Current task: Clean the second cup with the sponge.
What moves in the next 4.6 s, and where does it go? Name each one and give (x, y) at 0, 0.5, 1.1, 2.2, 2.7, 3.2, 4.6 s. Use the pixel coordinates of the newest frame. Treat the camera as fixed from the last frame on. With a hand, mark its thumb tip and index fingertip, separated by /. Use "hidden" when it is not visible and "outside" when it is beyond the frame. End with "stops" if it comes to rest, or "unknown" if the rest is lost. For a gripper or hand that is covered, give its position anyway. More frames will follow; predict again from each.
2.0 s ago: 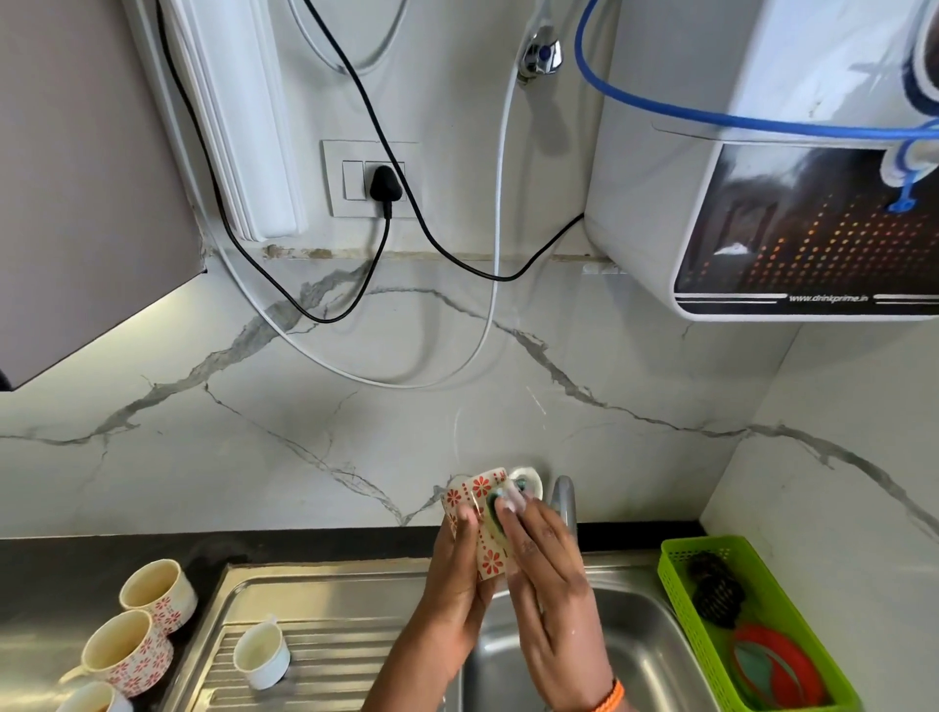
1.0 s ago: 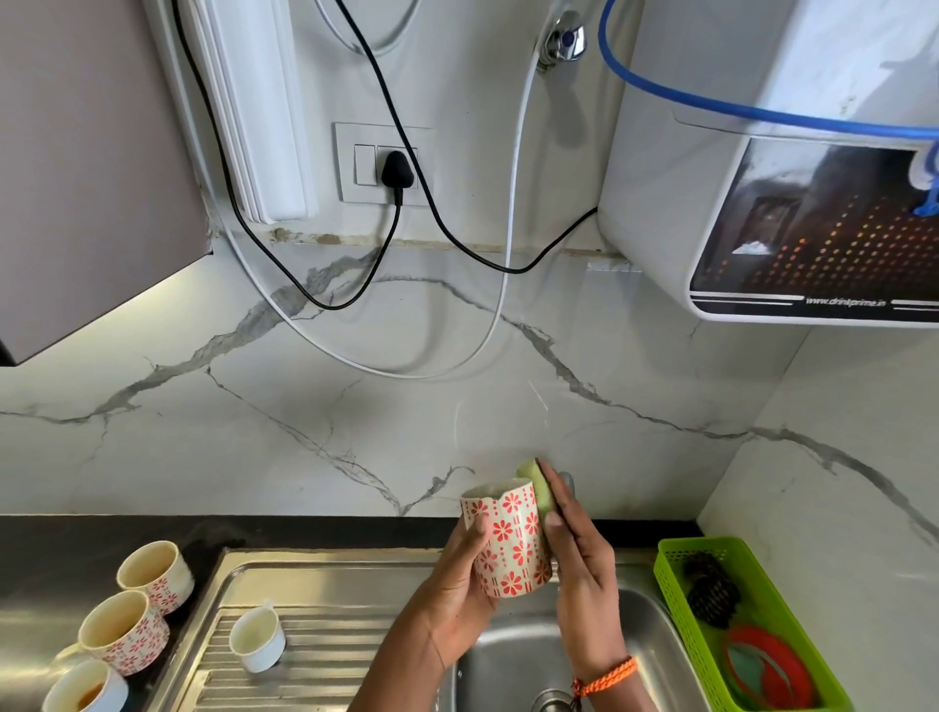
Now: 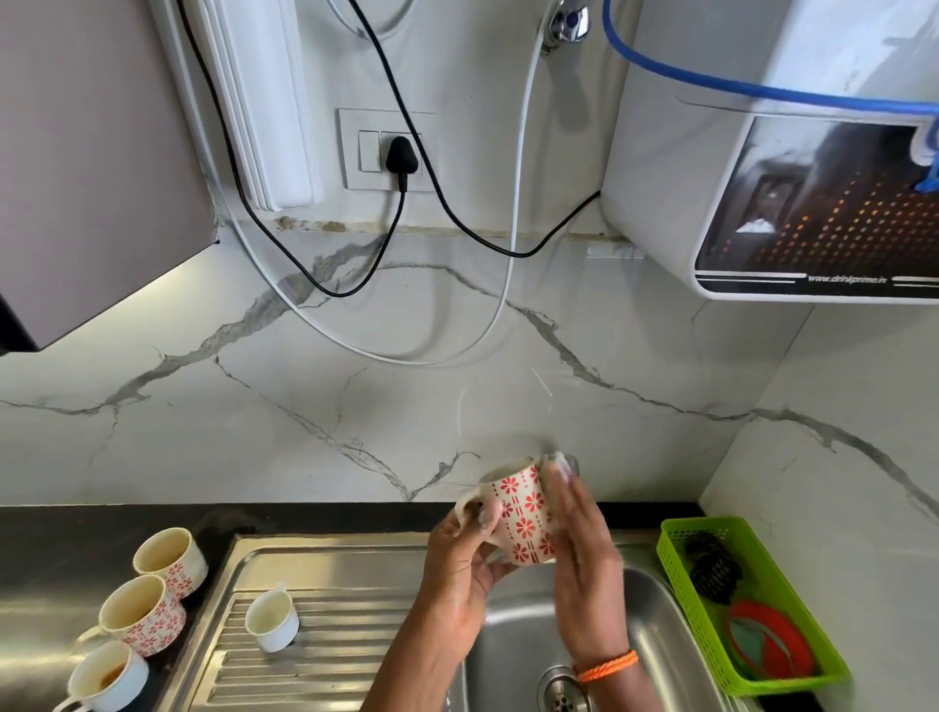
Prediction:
white mug with red flowers: (524, 514) (485, 518) (482, 530) (411, 604) (372, 623) (385, 623) (609, 587)
green dish sponge: (558, 477) (521, 505) (517, 498) (440, 634) (423, 665) (408, 695) (671, 615)
left hand: (514, 521)/(513, 506) (456, 497)/(519, 500) (475, 494)/(490, 494) (415, 566)/(421, 553) (379, 572)/(386, 583) (376, 563)/(403, 580) (621, 567)/(585, 560)
right hand: (561, 517)/(551, 466) (514, 555)/(515, 501) (520, 521)/(516, 463) (408, 683)/(393, 618) (373, 700)/(357, 648) (406, 710)/(364, 665) (636, 583)/(619, 594)

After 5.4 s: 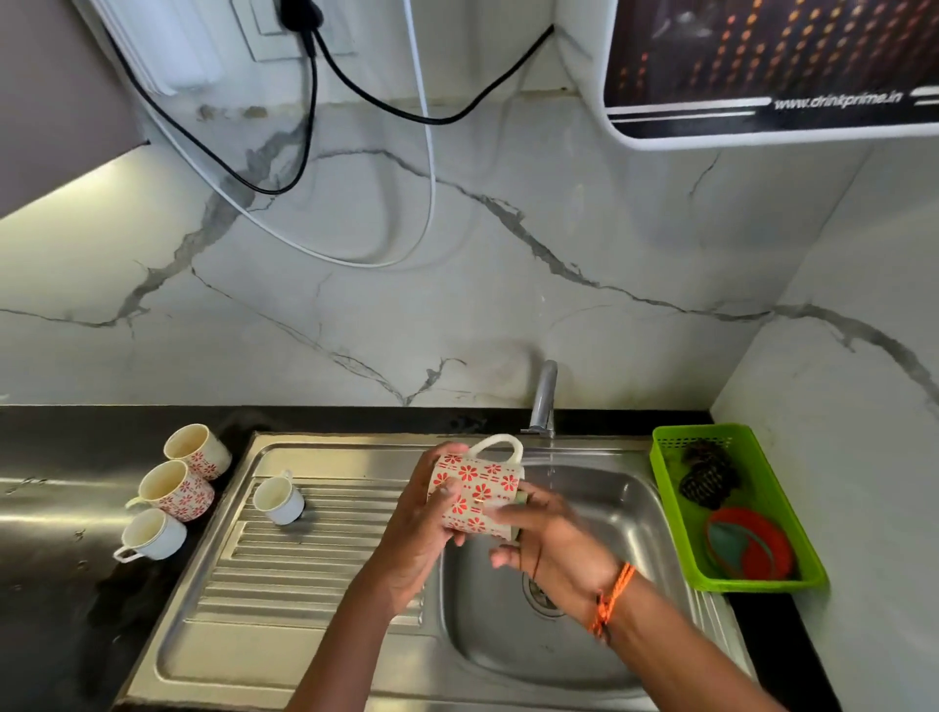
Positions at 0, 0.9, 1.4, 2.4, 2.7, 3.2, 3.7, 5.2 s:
white mug with red flowers: (475, 493) (391, 507) (339, 509) (305, 519) (300, 530) (288, 498) (291, 502) (333, 475)
green dish sponge: hidden hidden (336, 535) (332, 565) (325, 573) (296, 540) (319, 499) (354, 494)
left hand: (465, 480)/(467, 454) (369, 460)/(399, 477) (316, 466)/(344, 477) (278, 499)/(320, 499) (276, 496)/(318, 521) (259, 476)/(295, 500) (262, 483)/(310, 485) (310, 472)/(365, 476)
right hand: (479, 517)/(465, 493) (415, 569)/(374, 530) (292, 566)/(318, 510) (329, 571)/(310, 529) (330, 569)/(303, 547) (335, 561)/(275, 526) (321, 533)/(313, 482) (381, 559)/(342, 514)

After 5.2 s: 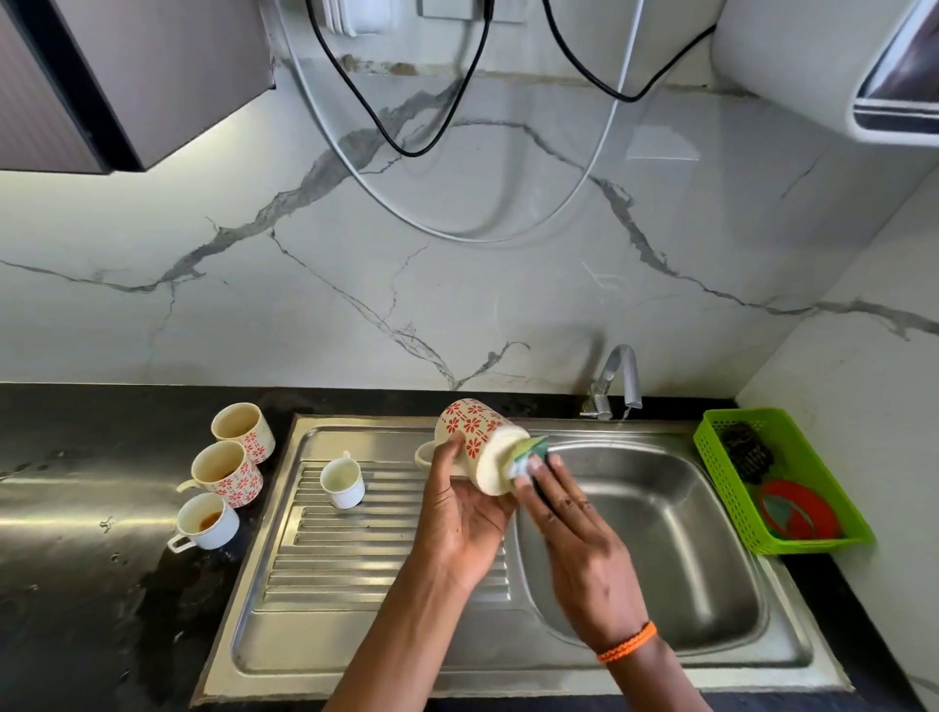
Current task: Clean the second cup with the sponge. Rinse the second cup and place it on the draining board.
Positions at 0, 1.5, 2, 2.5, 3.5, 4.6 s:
white mug with red flowers: (478, 443) (509, 444) (514, 471) (495, 502) (656, 494) (621, 454)
green dish sponge: (525, 458) (530, 461) (540, 506) (544, 483) (749, 479) (788, 507)
left hand: (469, 438)/(500, 446) (488, 415)/(520, 437) (498, 429)/(512, 447) (492, 453)/(500, 495) (641, 468)/(652, 495) (619, 448)/(614, 463)
right hand: (556, 520)/(525, 475) (589, 503)/(543, 469) (532, 507)/(514, 483) (555, 515)/(514, 495) (781, 481)/(758, 466) (657, 434)/(643, 424)

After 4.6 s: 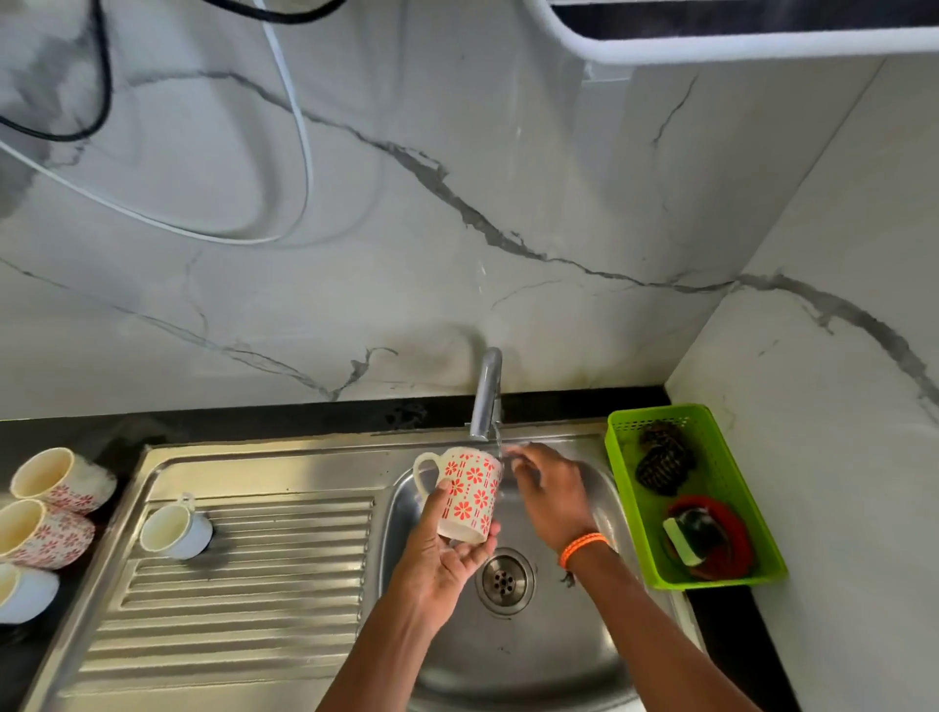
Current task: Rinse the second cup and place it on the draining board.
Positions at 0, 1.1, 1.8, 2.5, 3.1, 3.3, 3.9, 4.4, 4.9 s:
white mug with red flowers: (467, 495) (484, 457) (477, 448) (513, 427) (508, 429) (504, 434) (498, 450) (482, 448) (496, 443)
left hand: (454, 494)/(465, 502) (474, 438)/(496, 449) (458, 418)/(483, 440) (508, 412)/(504, 422) (508, 410)/(509, 401) (509, 412)/(496, 402) (476, 450)/(487, 448) (497, 436)/(487, 433) (469, 444)/(486, 442)
right hand: (519, 462)/(504, 451) (483, 430)/(481, 404) (469, 406)/(480, 409) (517, 413)/(518, 417) (519, 410)/(506, 419) (514, 412)/(502, 423) (517, 406)/(499, 417) (513, 405)/(491, 429) (512, 413)/(509, 431)

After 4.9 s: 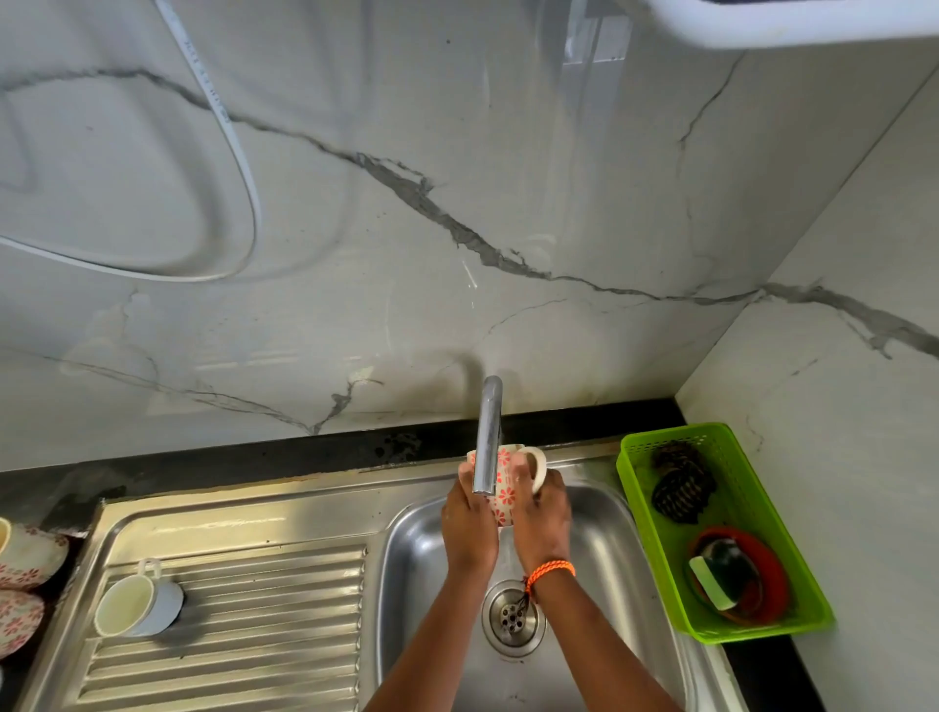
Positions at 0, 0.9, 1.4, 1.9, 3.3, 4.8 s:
white mug with red flowers: (502, 486) (484, 499) (487, 495) (499, 485) (502, 470) (481, 499)
left hand: (470, 487)/(489, 483) (474, 463)/(489, 474) (484, 476)/(492, 477) (501, 459)/(506, 465) (468, 447)/(492, 453) (478, 478)/(497, 487)
right hand: (519, 454)/(515, 471) (503, 452)/(497, 476) (509, 453)/(501, 475) (524, 448)/(517, 470) (542, 448)/(522, 436) (517, 446)/(511, 476)

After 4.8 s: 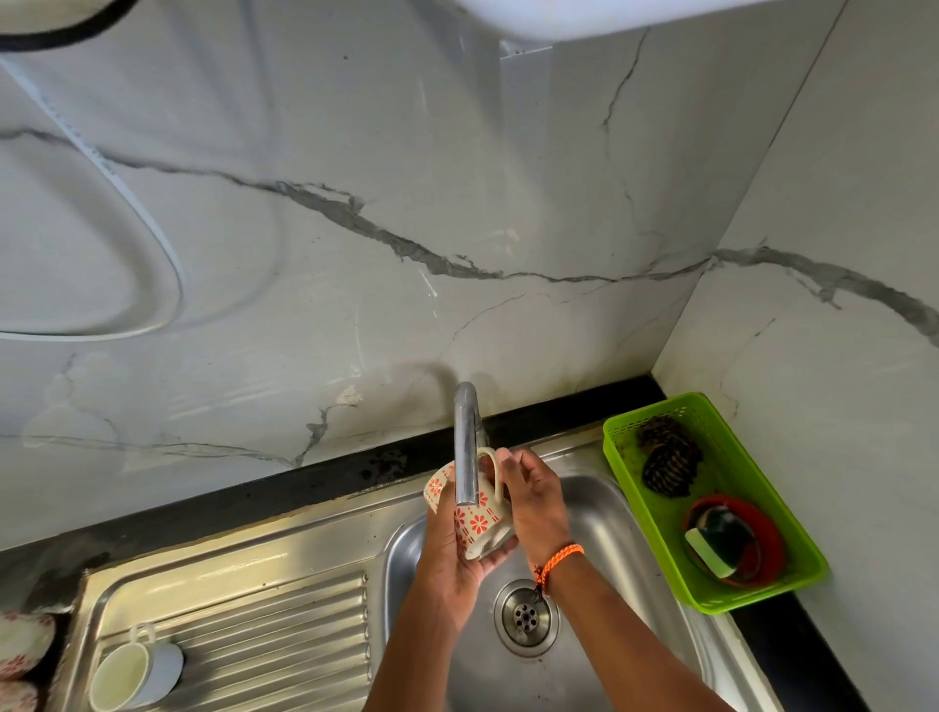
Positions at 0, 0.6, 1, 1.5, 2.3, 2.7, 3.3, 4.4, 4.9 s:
white mug with red flowers: (469, 508) (487, 507) (505, 489) (498, 466) (468, 489) (491, 490) (492, 453) (473, 492) (485, 507)
left hand: (463, 488)/(485, 493) (532, 514)/(492, 485) (546, 513)/(524, 486) (533, 492)/(500, 463) (508, 501)/(451, 476) (522, 512)/(493, 499) (488, 510)/(467, 479) (478, 492)/(467, 474) (459, 484)/(497, 485)
right hand: (497, 450)/(496, 480) (523, 491)/(509, 466) (526, 472)/(548, 455) (521, 464)/(523, 443) (492, 481)/(485, 467) (511, 494)/(516, 474) (508, 478)/(512, 436) (485, 508)/(493, 436) (504, 486)/(473, 464)

